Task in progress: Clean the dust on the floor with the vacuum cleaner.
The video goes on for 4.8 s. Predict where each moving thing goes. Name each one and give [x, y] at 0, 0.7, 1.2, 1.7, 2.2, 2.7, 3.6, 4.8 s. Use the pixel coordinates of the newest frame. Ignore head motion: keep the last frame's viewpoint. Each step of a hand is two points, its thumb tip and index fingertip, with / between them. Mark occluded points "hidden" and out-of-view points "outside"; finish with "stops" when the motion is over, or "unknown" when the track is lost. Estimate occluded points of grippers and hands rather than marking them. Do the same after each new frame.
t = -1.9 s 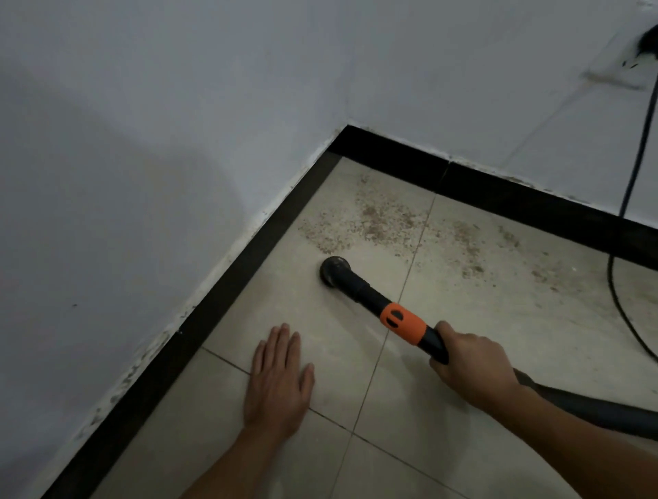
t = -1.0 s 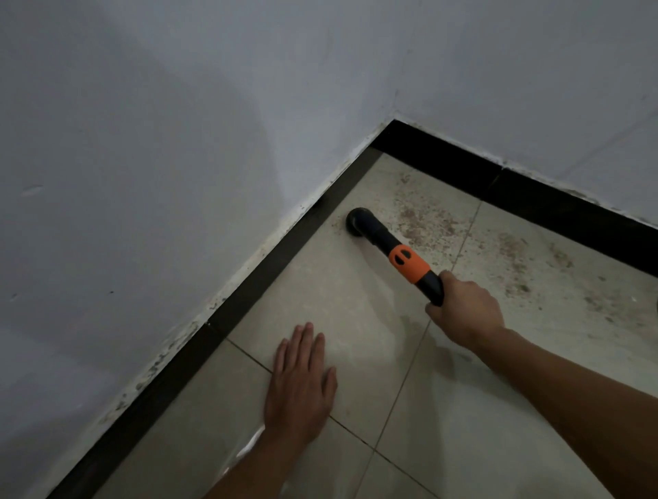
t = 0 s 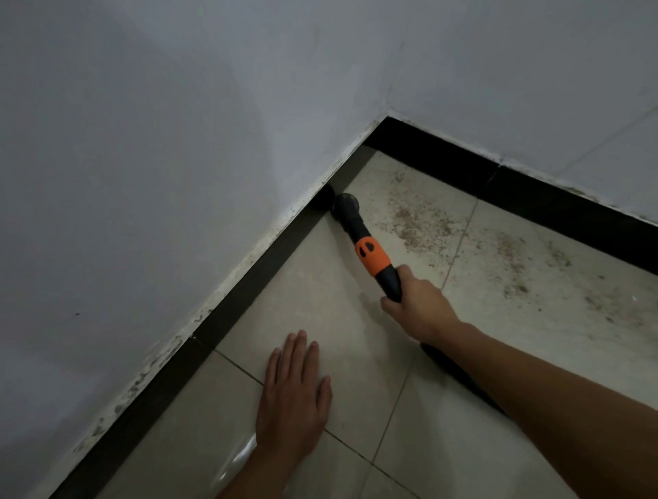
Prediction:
black vacuum hose with orange-collared handle and round nozzle: [372, 255] [397, 271] [457, 357] [502, 322] [497, 314] [516, 256] [486, 283] [480, 223]
left hand: [325, 380]/[312, 351] [324, 381]/[311, 352] [324, 381]/[310, 356] [363, 328]/[352, 299] [367, 300]/[349, 278] [378, 278]/[357, 259] [380, 280]/[363, 257] [372, 281]/[360, 260]
right hand: [381, 299]/[393, 283] [401, 320]/[417, 308] [471, 414]/[485, 397] [506, 376]/[521, 363] [504, 364]/[521, 351] [517, 299]/[531, 292] [498, 328]/[506, 316] [482, 266]/[493, 253]

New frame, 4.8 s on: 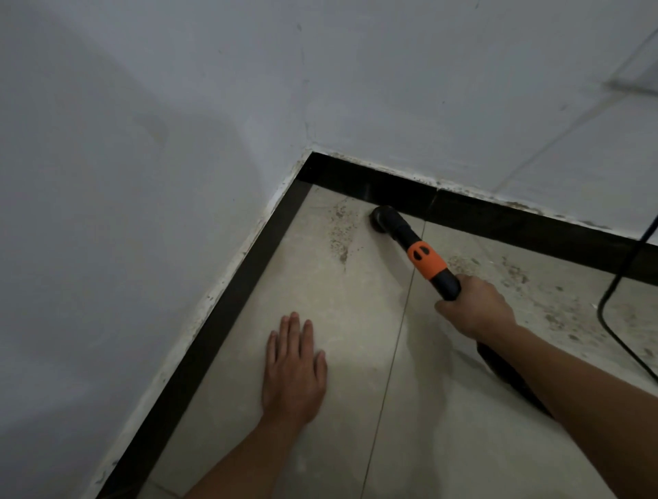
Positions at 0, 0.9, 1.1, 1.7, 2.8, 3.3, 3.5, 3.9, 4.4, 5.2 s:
black vacuum hose with orange-collared handle and round nozzle: [426, 259] [398, 246] [390, 227] [416, 224] [377, 247] [360, 214] [371, 224] [409, 301] [496, 444] [506, 427]
left hand: [318, 352]/[306, 324] [319, 352]/[305, 325] [319, 355]/[306, 329] [318, 355]/[306, 330] [318, 353]/[306, 327] [318, 356]/[306, 330] [318, 356]/[306, 330] [317, 353]/[306, 330] [344, 348]/[332, 323] [360, 351]/[349, 324]
right hand: [435, 307]/[444, 291] [408, 290]/[415, 279] [400, 274]/[405, 266] [419, 277]/[422, 271] [390, 303]/[392, 294] [366, 255]/[374, 247] [387, 261]/[394, 250] [415, 341]/[436, 334] outside/[542, 496] [528, 479]/[551, 479]

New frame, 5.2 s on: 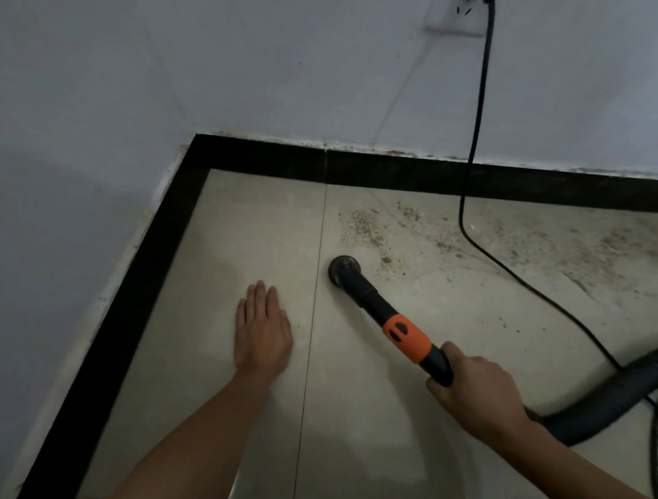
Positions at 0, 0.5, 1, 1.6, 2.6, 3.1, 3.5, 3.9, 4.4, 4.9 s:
black vacuum hose with orange-collared handle and round nozzle: [407, 339] [403, 264] [373, 227] [443, 220] [475, 327] [524, 360] [475, 321] [496, 254] [435, 226] [431, 256]
left hand: [279, 313]/[268, 293] [279, 313]/[269, 295] [280, 312]/[269, 290] [280, 314]/[268, 297] [282, 321]/[271, 302] [323, 308]/[314, 286] [326, 304]/[316, 281] [354, 294]/[341, 269] [341, 293]/[329, 272] [340, 292]/[328, 273]
right hand: [428, 373]/[443, 366] [417, 302]/[430, 293] [384, 262]/[397, 252] [445, 268]/[449, 263] [508, 391]/[516, 378] [541, 413]/[563, 410] [495, 366]/[514, 364] [500, 304]/[511, 295] [444, 265]/[453, 257] [444, 299]/[458, 294]

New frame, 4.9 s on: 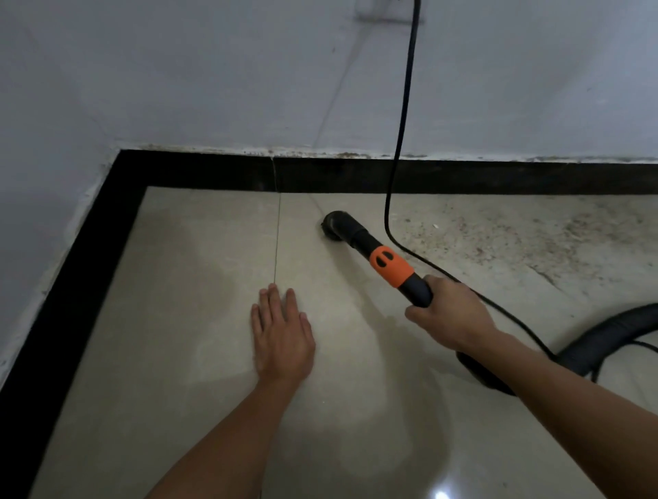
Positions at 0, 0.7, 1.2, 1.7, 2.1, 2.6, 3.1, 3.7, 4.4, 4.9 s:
black vacuum hose with orange-collared handle and round nozzle: [391, 266] [393, 211] [482, 210] [455, 280] [446, 261] [451, 261] [467, 303] [563, 465] outside [543, 420]
left hand: [299, 313]/[286, 292] [300, 317]/[285, 301] [299, 319]/[285, 301] [295, 304]/[288, 297] outside/[383, 41] outside [383, 8]/[393, 60] [349, 309]/[339, 295] [355, 321]/[343, 293] [361, 330]/[342, 303]
right hand: [408, 312]/[422, 306] [413, 257]/[426, 244] [491, 256]/[506, 246] [472, 323]/[485, 316] [458, 301]/[470, 294] [462, 298]/[480, 294] [485, 341]/[501, 336] outside outside [578, 467]/[602, 465]

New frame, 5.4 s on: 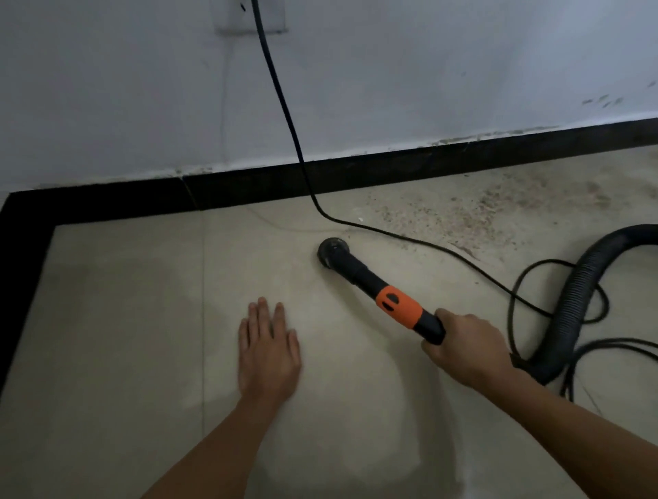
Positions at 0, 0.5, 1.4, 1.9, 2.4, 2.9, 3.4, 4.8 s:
black vacuum hose with orange-collared handle and round nozzle: [399, 307] [369, 229] [373, 292] [455, 343] [582, 344] [463, 332] [598, 343] [583, 310]
right hand: [426, 336]/[438, 332] [387, 268]/[396, 257] [389, 324]/[404, 314] [475, 382]/[495, 380] [599, 411]/[620, 418] [487, 382]/[508, 381] [609, 418]/[624, 419] [555, 359]/[563, 356]

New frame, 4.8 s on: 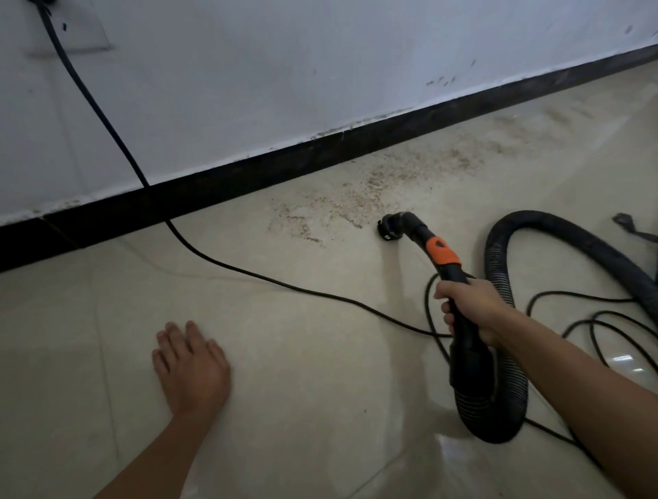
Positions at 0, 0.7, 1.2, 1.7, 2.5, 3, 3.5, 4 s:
black vacuum hose with orange-collared handle and round nozzle: [442, 253] [366, 261] [334, 235] [314, 206] [331, 244] [444, 255] [386, 228] [338, 193]
left hand: [209, 348]/[187, 336] [207, 347]/[185, 335] [207, 345]/[186, 334] [206, 344]/[186, 334] [207, 345]/[189, 335] [278, 320]/[269, 304] [278, 303]/[263, 284] [276, 300]/[263, 282]
right hand: [432, 299]/[437, 295] [371, 310]/[376, 306] [335, 281]/[339, 277] [314, 250]/[318, 246] [346, 283]/[353, 278] [435, 301]/[442, 300] [376, 270]/[380, 270] [331, 232]/[336, 230]

